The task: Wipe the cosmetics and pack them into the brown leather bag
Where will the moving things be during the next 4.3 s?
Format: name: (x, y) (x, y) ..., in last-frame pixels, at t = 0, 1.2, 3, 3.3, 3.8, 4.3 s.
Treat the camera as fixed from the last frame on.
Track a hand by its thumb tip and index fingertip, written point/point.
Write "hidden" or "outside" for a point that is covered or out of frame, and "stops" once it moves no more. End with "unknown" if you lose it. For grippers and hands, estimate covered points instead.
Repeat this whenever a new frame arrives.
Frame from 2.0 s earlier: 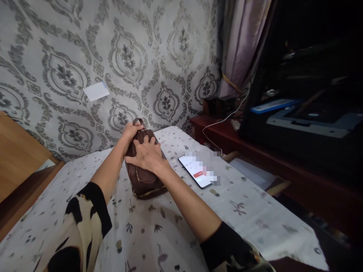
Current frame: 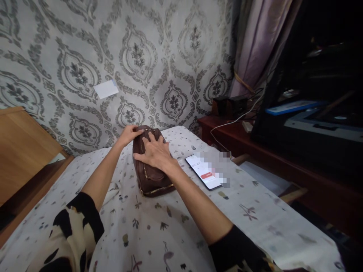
right hand: (134, 155)/(143, 139) (134, 155)/(141, 141) (134, 155)/(142, 141) (134, 154)/(141, 141) (133, 155)/(142, 141) (134, 163)/(144, 143)

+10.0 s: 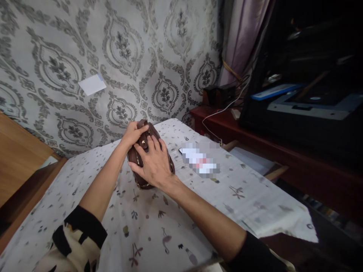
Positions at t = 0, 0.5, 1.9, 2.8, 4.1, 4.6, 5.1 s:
left hand: (149, 127)/(143, 131) (145, 127)/(142, 128) (132, 134)/(131, 135) (131, 138)/(130, 142) (150, 131)/(146, 134) (151, 132)/(146, 135) (151, 135)/(146, 138)
right hand: (130, 161)/(136, 143) (129, 161)/(136, 143) (129, 162)/(135, 144) (129, 162)/(135, 144) (140, 169)/(143, 150) stops

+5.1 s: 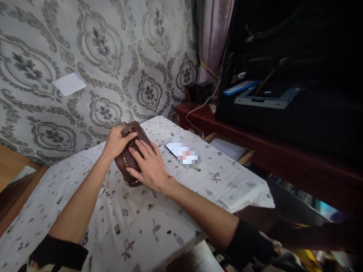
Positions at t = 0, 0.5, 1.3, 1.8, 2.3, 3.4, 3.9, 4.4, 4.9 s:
left hand: (136, 133)/(131, 136) (136, 135)/(134, 136) (117, 138)/(119, 138) (116, 138)/(118, 141) (118, 139)/(115, 148) (135, 130)/(133, 132) (134, 131)/(132, 134) (134, 133)/(133, 135) (137, 137)/(134, 140)
right hand: (127, 168)/(129, 148) (127, 167)/(129, 148) (129, 166)/(123, 152) (129, 166)/(124, 154) (129, 166)/(124, 154) (131, 168)/(131, 150) stops

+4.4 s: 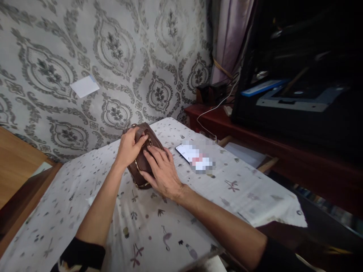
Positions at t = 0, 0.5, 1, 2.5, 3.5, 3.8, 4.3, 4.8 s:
left hand: (146, 135)/(143, 137) (148, 139)/(144, 142) (134, 144)/(134, 139) (131, 155)/(130, 161) (149, 142)/(148, 143) (151, 147)/(150, 153) (135, 151)/(140, 146) (129, 154)/(133, 155)
right hand: (141, 170)/(143, 152) (141, 171)/(142, 151) (141, 170)/(142, 152) (143, 170)/(137, 159) (149, 165)/(145, 157) (149, 165)/(145, 158) (147, 168)/(142, 163) (145, 171)/(139, 166)

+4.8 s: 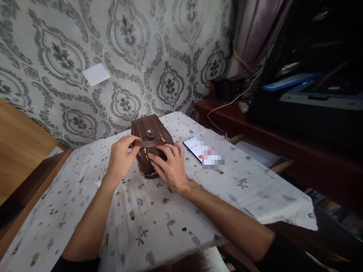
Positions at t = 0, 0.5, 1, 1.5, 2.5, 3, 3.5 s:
left hand: (139, 143)/(143, 144) (138, 145)/(143, 144) (141, 149)/(145, 151) (144, 153)/(146, 154) (160, 137)/(160, 140) (160, 140)/(160, 143) (162, 142)/(160, 147)
right hand: (153, 160)/(148, 155) (156, 159)/(148, 156) (156, 158)/(148, 155) (154, 159)/(148, 154) (166, 163)/(156, 158) stops

